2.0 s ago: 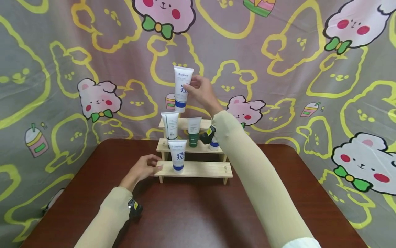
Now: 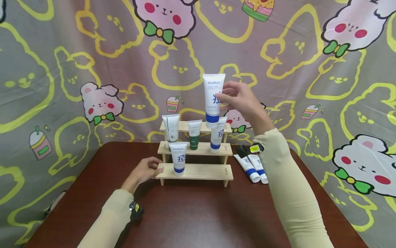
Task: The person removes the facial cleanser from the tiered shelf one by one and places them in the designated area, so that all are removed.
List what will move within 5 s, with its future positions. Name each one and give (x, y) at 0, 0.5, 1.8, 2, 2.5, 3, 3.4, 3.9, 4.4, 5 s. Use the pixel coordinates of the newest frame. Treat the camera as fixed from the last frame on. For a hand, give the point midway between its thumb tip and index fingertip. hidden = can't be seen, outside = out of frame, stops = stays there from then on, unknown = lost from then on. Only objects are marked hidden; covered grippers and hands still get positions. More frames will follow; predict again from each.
white and blue facial cleanser tube: (213, 99) (221, 108) (247, 125) (249, 128) (252, 134) (259, 139) (262, 143) (265, 148) (267, 151) (270, 153)
right hand: (215, 93) (223, 100) (249, 117) (252, 121) (255, 126) (260, 132) (263, 136) (267, 140) (269, 143) (271, 146)

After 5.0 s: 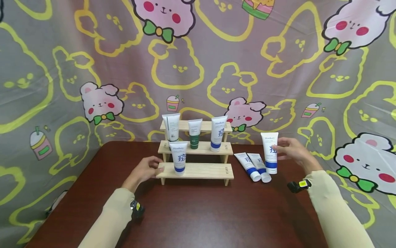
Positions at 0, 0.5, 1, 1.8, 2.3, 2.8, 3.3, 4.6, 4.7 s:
white and blue facial cleanser tube: (270, 152) (273, 154) (274, 155) (274, 158) (274, 159) (276, 163) (275, 163) (274, 167) (274, 167)
right hand: (272, 145) (275, 145) (276, 147) (276, 150) (278, 152) (280, 155) (279, 155) (276, 160) (276, 160)

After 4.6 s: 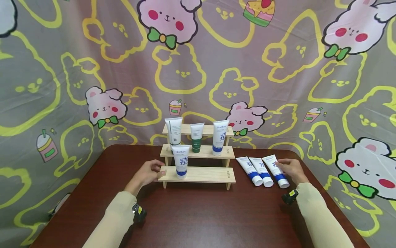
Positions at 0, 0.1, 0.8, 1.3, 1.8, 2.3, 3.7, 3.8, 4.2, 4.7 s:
right hand: (278, 163) (278, 163) (276, 164) (278, 165) (278, 161) (268, 148) (230, 144) (229, 144) (224, 145) (221, 144)

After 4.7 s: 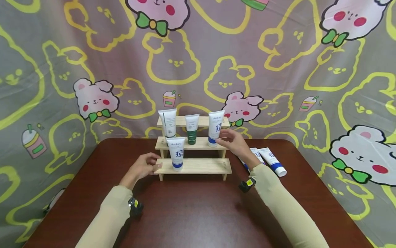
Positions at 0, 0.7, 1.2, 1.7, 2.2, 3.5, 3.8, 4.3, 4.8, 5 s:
white and blue facial cleanser tube: (215, 127) (215, 127) (215, 128) (215, 129) (216, 128) (222, 127) (223, 127) (226, 126) (231, 127) (233, 127)
right hand: (217, 136) (215, 135) (215, 135) (216, 135) (217, 135) (223, 134) (223, 133) (226, 133) (232, 133) (233, 133)

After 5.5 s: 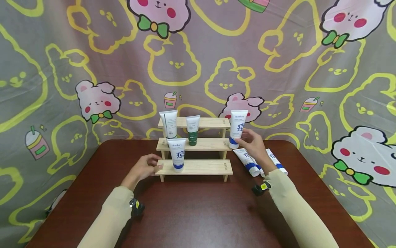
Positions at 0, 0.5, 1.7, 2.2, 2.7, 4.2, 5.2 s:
white and blue facial cleanser tube: (237, 129) (239, 129) (249, 131) (253, 132) (257, 133) (275, 137) (285, 143)
right hand: (237, 134) (239, 135) (249, 138) (254, 139) (258, 141) (276, 144) (289, 151)

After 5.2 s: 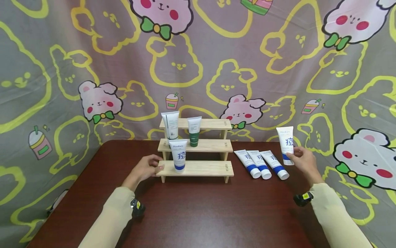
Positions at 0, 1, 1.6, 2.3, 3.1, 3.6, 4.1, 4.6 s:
white and blue facial cleanser tube: (286, 145) (287, 158) (288, 163) stops
right hand: (291, 152) (296, 165) (296, 168) (296, 170) (295, 170) (283, 147) (245, 135) (218, 135)

